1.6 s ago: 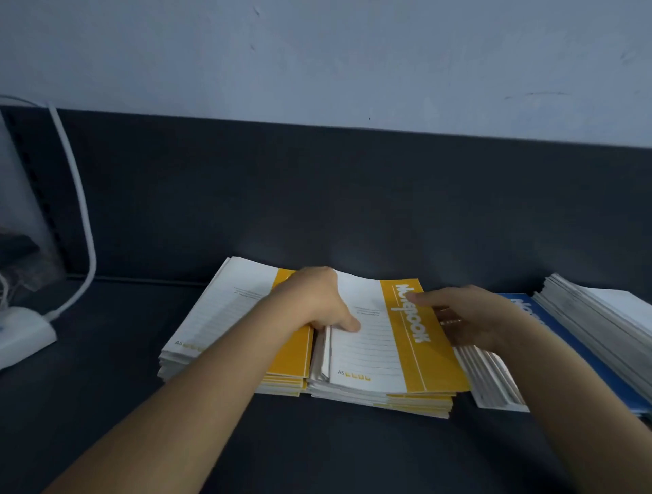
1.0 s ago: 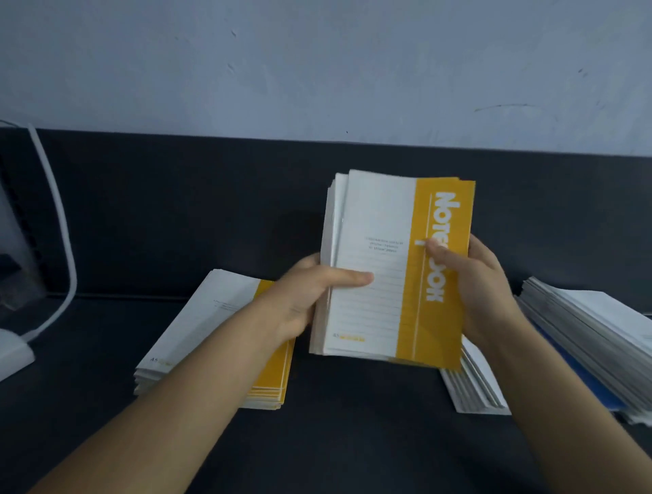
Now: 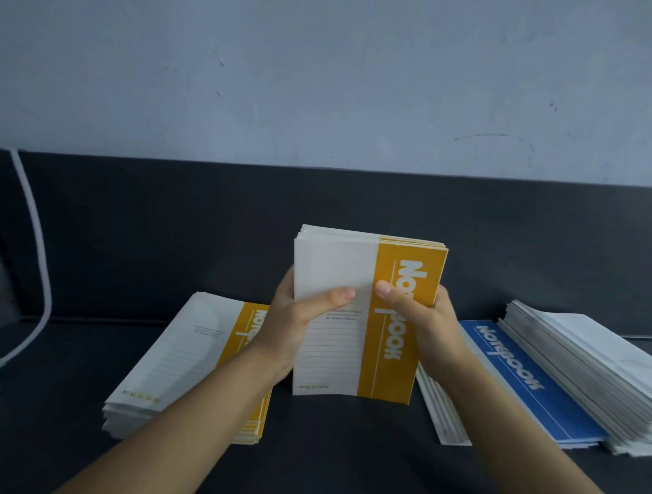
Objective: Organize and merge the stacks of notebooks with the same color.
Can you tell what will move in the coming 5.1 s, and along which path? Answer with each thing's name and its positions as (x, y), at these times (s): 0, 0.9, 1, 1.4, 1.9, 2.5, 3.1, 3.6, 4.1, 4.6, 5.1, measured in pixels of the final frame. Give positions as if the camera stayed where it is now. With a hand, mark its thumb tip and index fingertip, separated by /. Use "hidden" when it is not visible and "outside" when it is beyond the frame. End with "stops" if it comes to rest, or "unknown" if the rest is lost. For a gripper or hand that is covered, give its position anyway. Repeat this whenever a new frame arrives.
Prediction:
stack of yellow notebooks: (363, 316) (356, 383) (352, 381) (311, 363) stops
stack of blue notebooks: (507, 382) (507, 382) (507, 382) (497, 382) (508, 381) (530, 315) (543, 319) (530, 316) (637, 327) outside outside
left hand: (355, 296)/(344, 262) (332, 329)/(305, 301) (330, 334)/(319, 303) (412, 338)/(406, 340) (459, 344)/(440, 339) (487, 299)/(475, 272) (508, 290)/(486, 266) (510, 298)/(482, 262) (617, 283)/(566, 265) outside/(651, 309) outside
right hand: (375, 289)/(372, 272) (356, 332)/(384, 296) (354, 335)/(373, 309) (476, 327)/(498, 338) (461, 340)/(502, 347) (522, 283)/(526, 284) (547, 261)/(528, 278) (535, 271)/(538, 272) (645, 280)/outside outside outside

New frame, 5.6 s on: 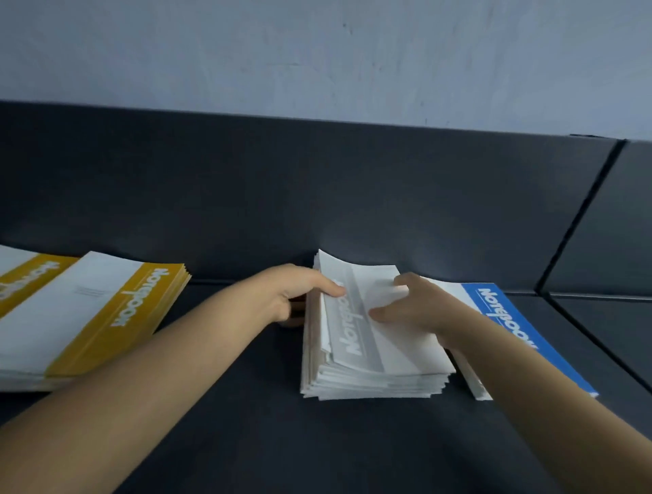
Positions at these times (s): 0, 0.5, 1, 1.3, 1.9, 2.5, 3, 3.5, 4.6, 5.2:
stack of gray notebooks: (375, 326) (263, 303) (149, 254) (146, 245) (186, 295) (187, 314) (194, 314) (185, 303) (185, 296) (189, 276)
left hand: (344, 300)/(333, 290) (301, 283)/(314, 260) (238, 268)/(239, 209) (244, 251)/(241, 211) (244, 261)/(243, 262) (241, 287)/(207, 298) (237, 297)/(229, 282) (240, 292)/(234, 265) (240, 287)/(218, 235) (238, 259)/(257, 270)
right hand: (367, 307)/(388, 278) (317, 282)/(333, 282) (263, 247)/(290, 226) (271, 238)/(289, 219) (260, 259)/(275, 282) (266, 291)/(300, 314) (269, 280)/(296, 316) (269, 274)/(297, 312) (274, 271)/(297, 299) (283, 272)/(302, 264)

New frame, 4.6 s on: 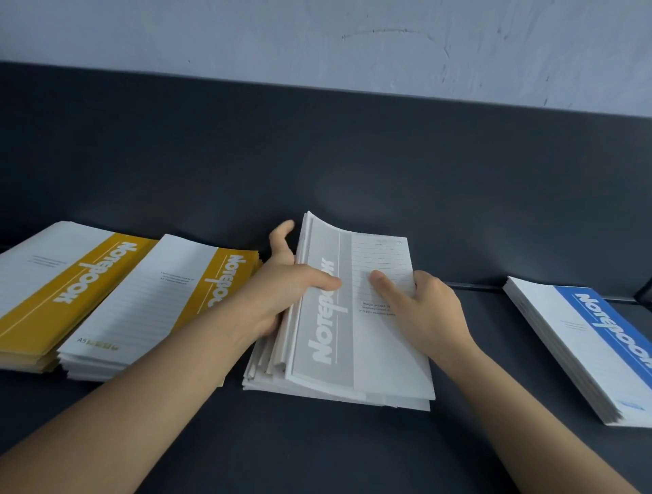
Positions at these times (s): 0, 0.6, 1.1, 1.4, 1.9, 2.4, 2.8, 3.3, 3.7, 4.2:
stack of gray notebooks: (357, 311) (374, 290) (526, 264) (574, 288) (570, 300) (563, 300) (530, 326) (505, 355) stops
left hand: (340, 284)/(308, 224) (350, 257)/(366, 268) (474, 258)/(454, 197) (511, 281)/(496, 232) (523, 278)/(483, 233) (494, 278)/(477, 255) (472, 291)/(451, 280) (455, 309)/(444, 265) (484, 313)/(440, 277) (462, 331)/(447, 286)
right hand: (376, 268)/(401, 300) (392, 272)/(399, 261) (503, 228)/(533, 205) (538, 251)/(588, 216) (578, 242)/(545, 231) (536, 260)/(534, 242) (511, 268)/(521, 260) (472, 311)/(480, 282) (468, 312)/(467, 291) (468, 311)/(472, 285)

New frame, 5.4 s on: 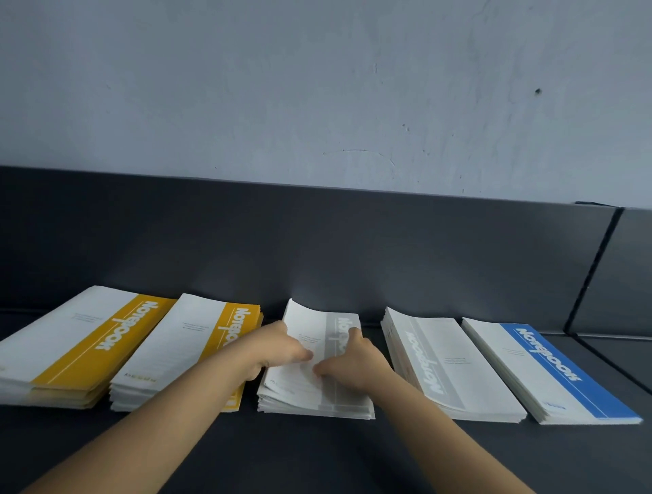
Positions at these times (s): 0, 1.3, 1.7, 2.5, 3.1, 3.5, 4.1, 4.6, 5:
left hand: (314, 357)/(291, 339) (303, 327)/(312, 300) (322, 350)/(298, 315) (296, 349)/(299, 325) (305, 343)/(302, 327) (314, 346)/(299, 318) (438, 375)/(421, 333) (349, 325)/(321, 286) (322, 317)/(306, 318)
right hand: (318, 365)/(344, 335) (362, 338)/(370, 328) (346, 341)/(353, 349) (319, 321)/(316, 324) (326, 343)/(342, 340) (336, 334)/(342, 332) (426, 348)/(448, 336) (370, 327)/(374, 311) (321, 345)/(349, 326)

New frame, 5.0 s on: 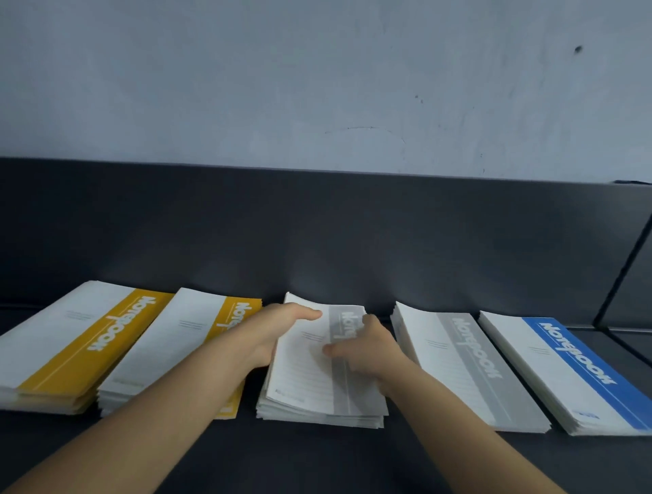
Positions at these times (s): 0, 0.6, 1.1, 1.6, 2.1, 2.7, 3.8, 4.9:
stack of gray notebooks: (324, 362) (326, 307) (326, 309) (329, 307) (332, 350) (331, 359) (361, 361) (361, 361)
left hand: (325, 313)/(309, 313) (309, 301)/(308, 262) (308, 294)/(307, 262) (319, 308)/(310, 271) (329, 330)/(305, 321) (329, 333)/(288, 296) (577, 370)/(541, 349) (562, 356)/(506, 335)
right hand: (324, 344)/(355, 321) (325, 296)/(339, 285) (336, 299)/(353, 270) (328, 308)/(332, 291) (326, 325)/(364, 325) (335, 327)/(367, 319) (585, 335)/(587, 349) (576, 336)/(587, 338)

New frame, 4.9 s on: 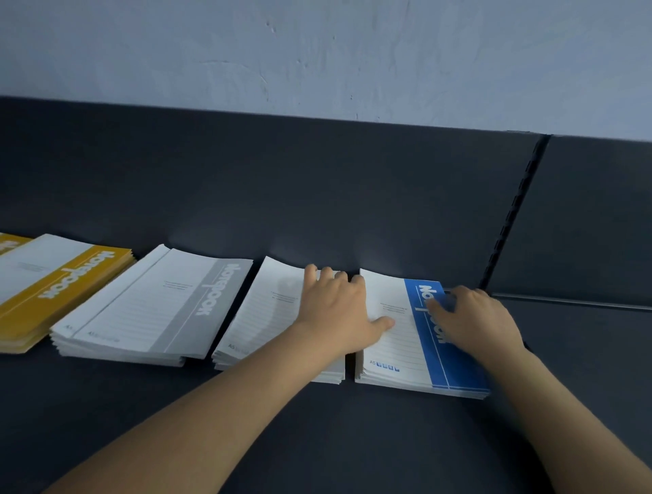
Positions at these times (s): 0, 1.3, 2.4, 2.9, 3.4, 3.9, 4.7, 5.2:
stack of yellow notebooks: (49, 285) (49, 285) (49, 285) (56, 294) (49, 295) (15, 287) stops
stack of blue notebooks: (416, 334) (431, 325) stops
stack of gray notebooks: (158, 304) (133, 305) (130, 304) (130, 304) (130, 304) (128, 307) (121, 327) (121, 327)
single gray notebook: hidden hidden (132, 296) (132, 296) (132, 296) (133, 297) (191, 281) (186, 239)
single gray notebook: hidden hidden hidden hidden hidden hidden (137, 298) (148, 252)
left hand: (394, 312)/(354, 291) (109, 291)/(119, 277) (58, 254)/(62, 225) (10, 272)/(29, 257) (20, 269)/(35, 257) (82, 272)/(95, 265) (130, 271)/(90, 279) (123, 241)/(140, 245)
right hand: (432, 296)/(452, 300) (141, 299)/(194, 291) (112, 263)/(155, 245) (47, 275)/(87, 270) (46, 271)/(104, 266) (162, 282)/(176, 285) (191, 268)/(225, 271) (196, 241)/(205, 248)

